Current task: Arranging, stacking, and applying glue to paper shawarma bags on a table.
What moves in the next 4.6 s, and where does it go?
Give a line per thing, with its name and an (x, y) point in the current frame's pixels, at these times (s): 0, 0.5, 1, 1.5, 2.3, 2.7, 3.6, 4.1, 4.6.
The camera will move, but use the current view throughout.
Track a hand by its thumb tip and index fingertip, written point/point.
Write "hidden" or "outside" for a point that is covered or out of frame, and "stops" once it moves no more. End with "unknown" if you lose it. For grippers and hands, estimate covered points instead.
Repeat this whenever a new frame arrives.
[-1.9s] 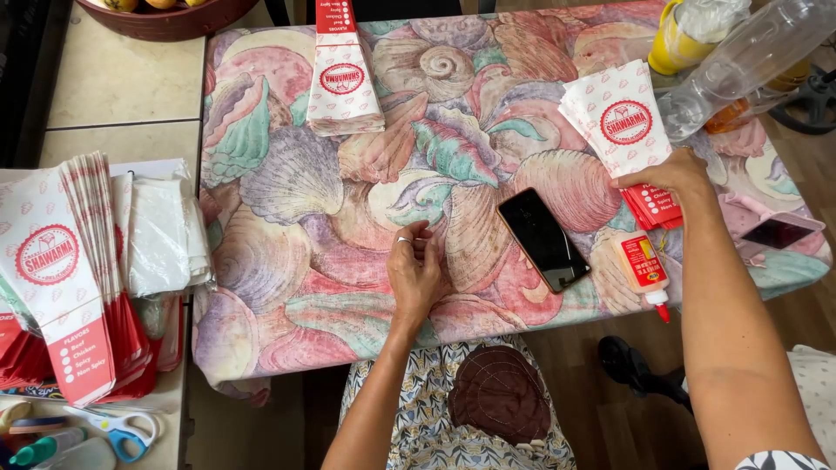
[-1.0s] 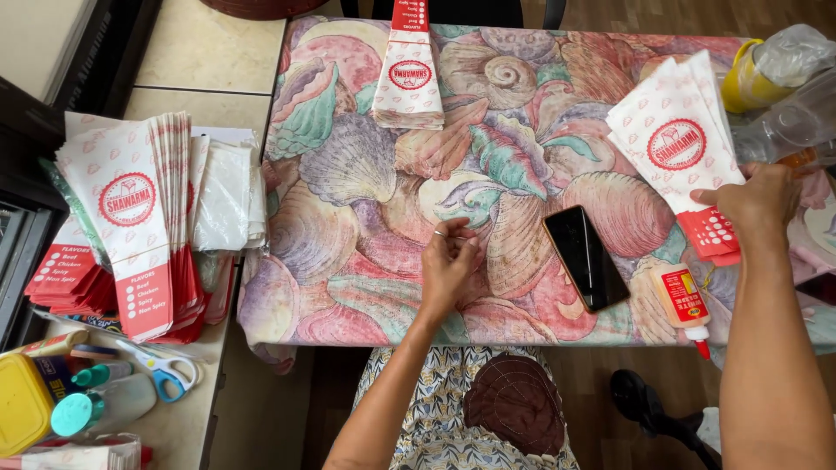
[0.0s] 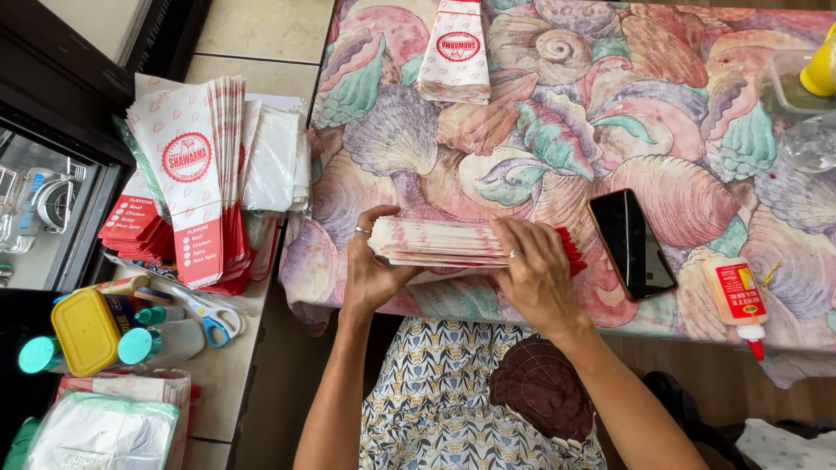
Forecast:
left hand: (432, 265)/(397, 212) (430, 285)/(388, 219) (430, 294)/(383, 219) (428, 293)/(385, 216) (432, 288)/(382, 208) (438, 289)/(390, 212) (433, 288)/(380, 219) (437, 289)/(391, 217) (439, 286)/(384, 218)
right hand: (485, 266)/(493, 222) (460, 297)/(480, 221) (451, 301)/(470, 227) (467, 312)/(504, 219) (584, 280)/(585, 224) (572, 249)/(573, 245) (597, 244)/(585, 233) (518, 303)/(540, 235) (544, 296)/(578, 234)

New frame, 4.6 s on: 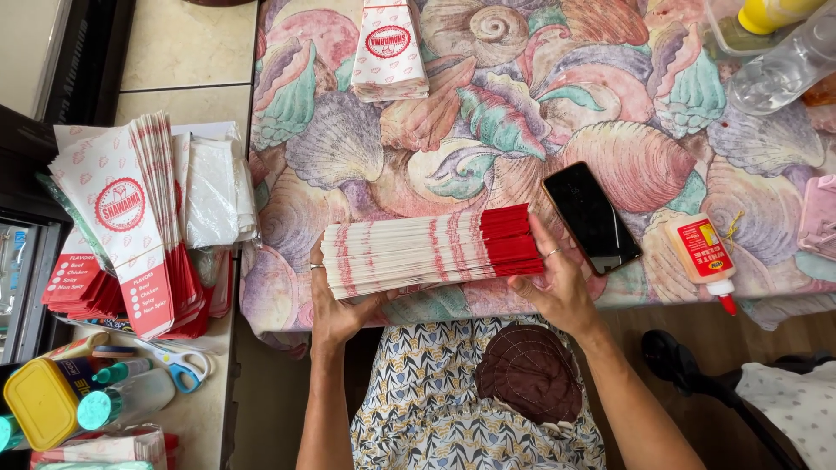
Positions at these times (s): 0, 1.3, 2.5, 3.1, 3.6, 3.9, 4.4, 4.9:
stack of red and white shawarma paper bags: (431, 249) (428, 253) (426, 256) (422, 257) (427, 251) (418, 255) stops
single red and white shawarma paper bag: hidden hidden (445, 223) (416, 206) hidden hidden hidden hidden
left hand: (398, 293)/(331, 232) (392, 297)/(334, 236) (357, 265)/(348, 257) (385, 285)/(343, 244) (388, 284)/(343, 241) (388, 292)/(320, 218) (391, 293)/(326, 222) (391, 296)/(328, 233)
right hand: (505, 285)/(533, 216) (508, 239)/(508, 215) (542, 196)/(533, 198) (471, 188)/(460, 193) (473, 220)/(465, 203) (464, 230)/(462, 232) (426, 305)/(421, 209) (450, 301)/(475, 189)

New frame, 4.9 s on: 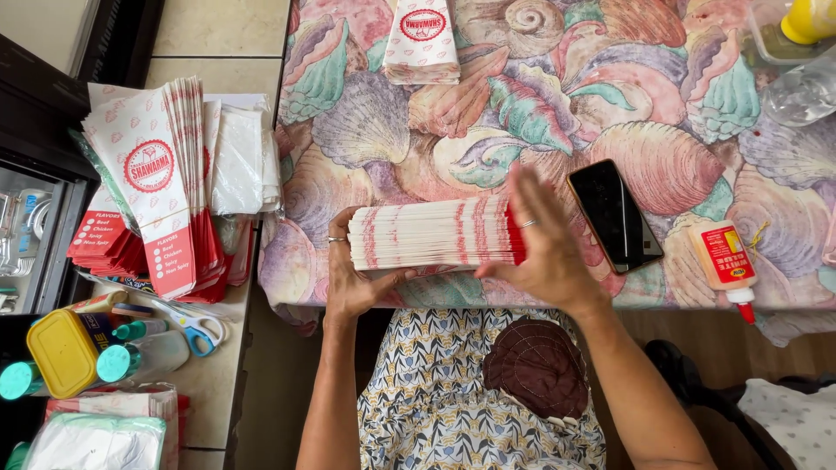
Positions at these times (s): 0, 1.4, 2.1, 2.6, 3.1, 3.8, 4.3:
stack of red and white shawarma paper bags: (438, 234) (459, 236) stops
right hand: (473, 283)/(507, 174) (583, 247)/(580, 248) (576, 247)/(586, 246) (576, 249)/(575, 250) (566, 258)/(566, 253) (550, 279)/(562, 260) (551, 271)/(561, 243)

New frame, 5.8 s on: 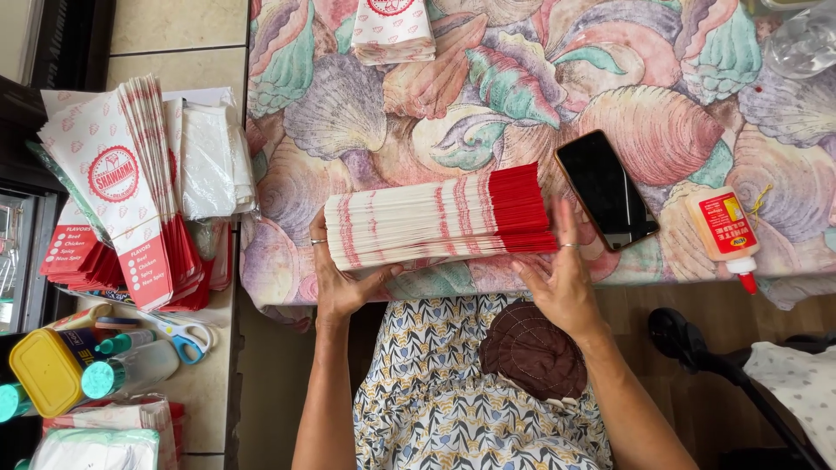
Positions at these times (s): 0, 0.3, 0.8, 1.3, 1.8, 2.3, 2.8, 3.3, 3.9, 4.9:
stack of red and white shawarma paper bags: (439, 221) (440, 219) (439, 219) (437, 220) (440, 228) (476, 208) (482, 175) (492, 163) (497, 170) (498, 169)
left hand: (400, 269)/(332, 206) (396, 263)/(340, 207) (398, 268)/(341, 214) (394, 257)/(340, 215) (398, 246)/(364, 226) (443, 293)/(352, 184) (481, 206)/(460, 171) (484, 229)/(437, 140) (500, 245)/(419, 140) (431, 223)/(411, 134)
right hand: (515, 264)/(564, 199) (514, 253)/(568, 173) (533, 256)/(563, 166) (522, 233)/(531, 157) (526, 255)/(540, 180) (568, 170)/(502, 92) (491, 229)/(513, 58) (481, 227)/(495, 153) (478, 238)/(489, 172) (511, 222)/(512, 168)

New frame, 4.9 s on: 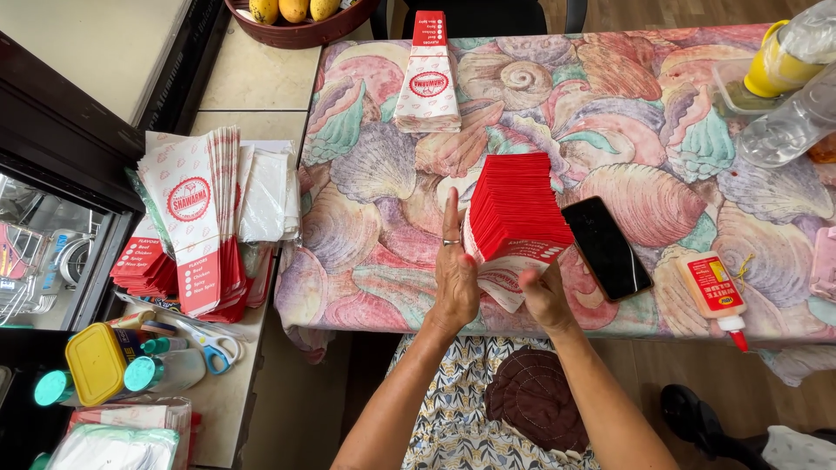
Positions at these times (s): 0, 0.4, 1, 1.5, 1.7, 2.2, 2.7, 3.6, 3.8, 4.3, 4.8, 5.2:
stack of red and white shawarma paper bags: (515, 222) (515, 223) (517, 225) (515, 225) (521, 227) (498, 260) (509, 267) (524, 260) (521, 266) (511, 272) (508, 274) (506, 279)
left hand: (461, 254)/(448, 187) (514, 262)/(473, 202) (510, 267)/(475, 209) (511, 258)/(449, 199) (514, 255)/(476, 203) (492, 273)/(480, 250) (493, 289)/(484, 275) (531, 291)/(513, 264) (536, 304)/(511, 264) (517, 297)/(502, 269) (519, 295)/(506, 270) (503, 286)/(504, 276)
right hand: (523, 271)/(526, 226) (521, 268)/(538, 209) (510, 277)/(524, 220) (515, 255)/(519, 236) (520, 248)/(527, 233) (511, 280)/(518, 254) (519, 276)/(527, 258) (525, 279)/(530, 258) (524, 277)/(527, 258) (513, 279)/(518, 262) (510, 281)/(515, 262) (522, 278)/(520, 249)

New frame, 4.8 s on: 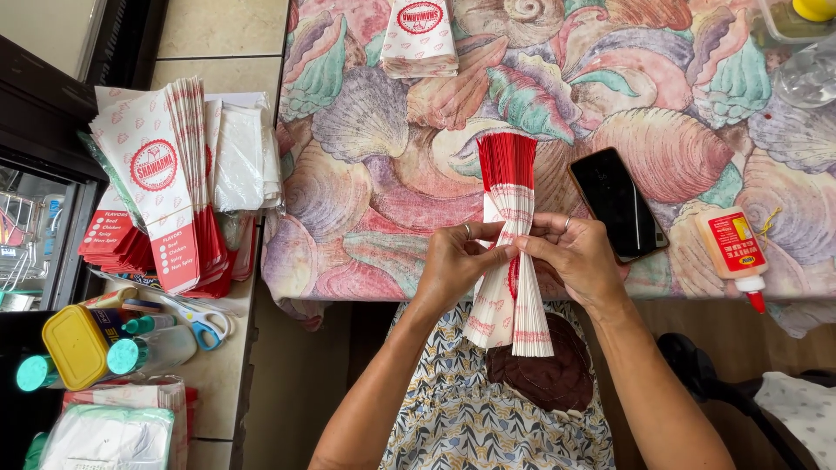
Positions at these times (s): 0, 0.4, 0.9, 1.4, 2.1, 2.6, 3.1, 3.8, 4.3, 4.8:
stack of red and white shawarma paper bags: (508, 235) (505, 239) (458, 232) (503, 230) (516, 224) (519, 198) (542, 171) (552, 181) stops
left hand: (520, 258)/(505, 231) (503, 247)/(504, 237) (429, 231)/(438, 221) (465, 237)/(474, 208) (489, 234)/(492, 208) (485, 211)/(488, 186) (487, 222)/(470, 178) (532, 238)/(505, 165) (533, 233)/(475, 158) (527, 218)/(486, 160)
right hand: (510, 243)/(516, 221) (523, 238)/(522, 206) (587, 230)/(577, 191) (569, 227)/(567, 189) (549, 223)/(546, 185) (572, 208)/(555, 170) (524, 224)/(558, 180) (516, 237)/(530, 207) (513, 239)/(552, 187) (523, 230)/(533, 194)

